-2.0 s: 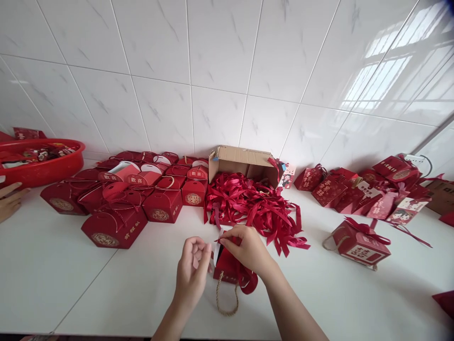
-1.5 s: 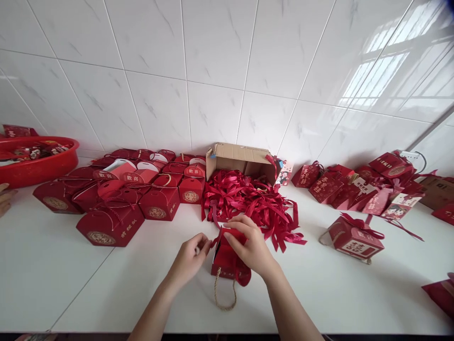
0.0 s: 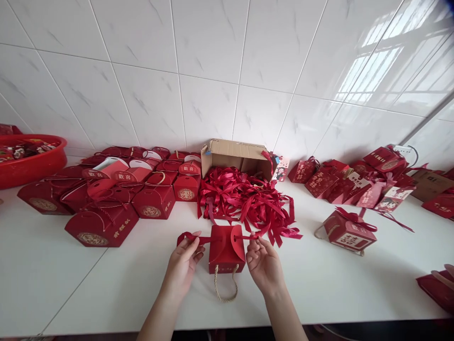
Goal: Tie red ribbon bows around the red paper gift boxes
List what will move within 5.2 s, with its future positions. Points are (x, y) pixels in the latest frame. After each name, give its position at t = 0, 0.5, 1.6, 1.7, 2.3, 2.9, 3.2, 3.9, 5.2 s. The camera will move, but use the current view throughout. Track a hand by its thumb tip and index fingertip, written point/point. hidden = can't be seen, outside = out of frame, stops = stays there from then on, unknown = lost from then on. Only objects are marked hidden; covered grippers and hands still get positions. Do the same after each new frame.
red satin ribbon: (226, 239) (227, 242) (232, 238) (232, 238) (228, 239) (230, 236) (230, 233) (231, 234) (235, 227)
left hand: (200, 237)/(199, 232) (195, 233)/(195, 241) (215, 239)/(196, 243) (214, 239)/(196, 242) (200, 237)/(193, 232) (168, 220)/(168, 223) (189, 197)/(189, 193) (224, 193)/(225, 186) (220, 172)/(216, 169)
right hand: (258, 236)/(260, 237) (253, 242)/(260, 240) (263, 230)/(261, 234) (259, 230)/(259, 239) (262, 234)/(260, 231) (277, 225)/(275, 221) (270, 207)/(264, 204) (257, 198)/(254, 209) (267, 183)/(262, 194)

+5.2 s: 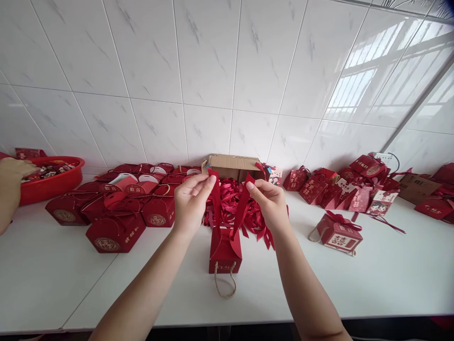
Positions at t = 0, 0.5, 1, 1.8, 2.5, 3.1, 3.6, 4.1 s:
red satin ribbon: (227, 218) (228, 217) (230, 198) (227, 207) (230, 221) (228, 241) stops
left hand: (215, 178)/(212, 177) (221, 180)/(217, 178) (233, 181)/(223, 169) (228, 191)/(224, 183) (195, 211)/(186, 193) (214, 239)/(213, 229) (217, 241)/(213, 243) (222, 237)/(217, 245)
right hand: (249, 185)/(247, 194) (251, 183)/(247, 189) (238, 181)/(235, 181) (237, 198)/(230, 203) (277, 219)/(271, 219) (254, 232)/(253, 230) (239, 238)/(244, 249) (240, 240)/(246, 248)

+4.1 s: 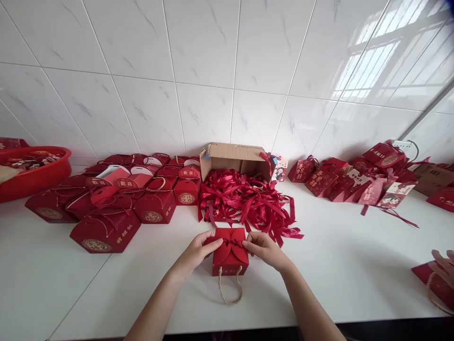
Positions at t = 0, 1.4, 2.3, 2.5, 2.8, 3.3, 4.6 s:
red satin ribbon: (230, 242) (238, 239) (229, 240) (227, 242) (240, 233) (235, 235) (230, 240)
left hand: (223, 239)/(217, 247) (229, 230)/(223, 216) (221, 236)/(212, 250) (220, 239)/(208, 255) (248, 222)/(251, 231) (229, 239)/(229, 242) (227, 239)/(226, 231)
right hand: (243, 242)/(250, 250) (249, 239)/(246, 237) (237, 236)/(235, 241) (237, 236)/(236, 240) (232, 247)/(234, 251) (235, 236)/(240, 237) (233, 240)/(228, 247)

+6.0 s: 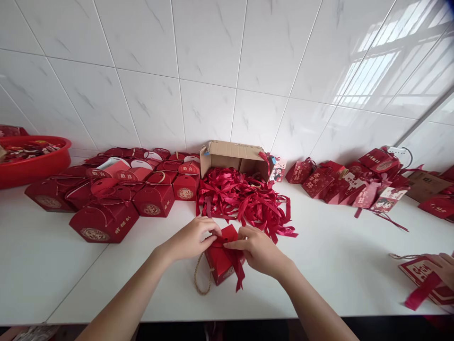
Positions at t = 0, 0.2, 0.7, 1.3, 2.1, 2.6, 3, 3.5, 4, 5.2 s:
red gift box with twine handle: (223, 255) (225, 255) (222, 264) (220, 266) (222, 266) (223, 266) (221, 266) (221, 267) (225, 266) (242, 281)
red satin ribbon: (228, 250) (232, 251) (229, 265) (228, 264) (230, 258) (230, 256) (227, 254) (228, 254) (230, 254) (246, 272)
left hand: (216, 236)/(221, 240) (217, 241)/(221, 241) (223, 249)/(220, 252) (224, 248)/(216, 256) (230, 249)/(226, 249) (230, 246)/(224, 248) (228, 248)/(218, 251) (229, 250)/(221, 251) (231, 247)/(221, 247) unknown
right hand: (241, 247)/(223, 246) (238, 249)/(223, 250) (236, 261)/(217, 260) (244, 256)/(229, 263) (243, 244)/(245, 245) (236, 244)/(240, 248) (240, 239)/(244, 249) (238, 240)/(238, 245) (238, 236)/(241, 245) (255, 298)/(268, 247)

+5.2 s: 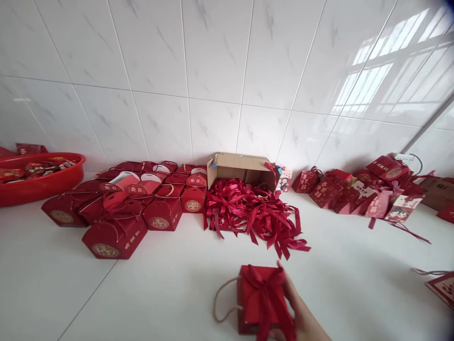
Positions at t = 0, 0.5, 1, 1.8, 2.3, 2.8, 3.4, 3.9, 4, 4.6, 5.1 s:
red gift box with twine handle: (261, 300) (376, 215) stops
red satin ribbon: (265, 290) (384, 207) stops
red gift box with red cord handle: (115, 237) (115, 237) (115, 237) (183, 293) (227, 259) (228, 261) (234, 260) (234, 266) stops
red satin ribbon: hidden hidden hidden hidden (265, 233) (349, 282) (249, 246) (241, 246) stops
right hand: (272, 319)/(281, 262) (314, 278)/(329, 268) unknown

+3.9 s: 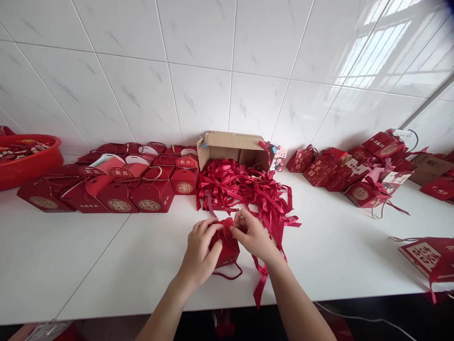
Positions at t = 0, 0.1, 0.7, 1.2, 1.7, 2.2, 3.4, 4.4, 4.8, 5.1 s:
red gift box with red cord handle: (223, 244) (224, 244) (224, 245) (224, 245) (220, 248) (216, 244) (213, 248) (215, 251) (219, 246) (219, 246)
red satin ribbon: (230, 226) (230, 225) (230, 226) (229, 225) (221, 223) (240, 232) (203, 237) (205, 234) (204, 235) (202, 237)
left hand: (217, 240)/(225, 229) (216, 236)/(225, 227) (218, 234)/(227, 226) (223, 230)/(227, 229) (212, 216)/(216, 220) (199, 246)/(195, 241) (189, 244)/(185, 239) (199, 229)/(198, 239) (167, 257)/(165, 262) (142, 261)/(135, 266)
right hand: (233, 229)/(237, 226) (234, 228)/(238, 225) (237, 228)/(238, 224) (235, 227)/(236, 222) (226, 223)/(223, 223) (259, 204)/(258, 213) (210, 235)/(215, 245) (212, 235)/(213, 245) (249, 222)/(245, 224) (245, 237)/(239, 242)

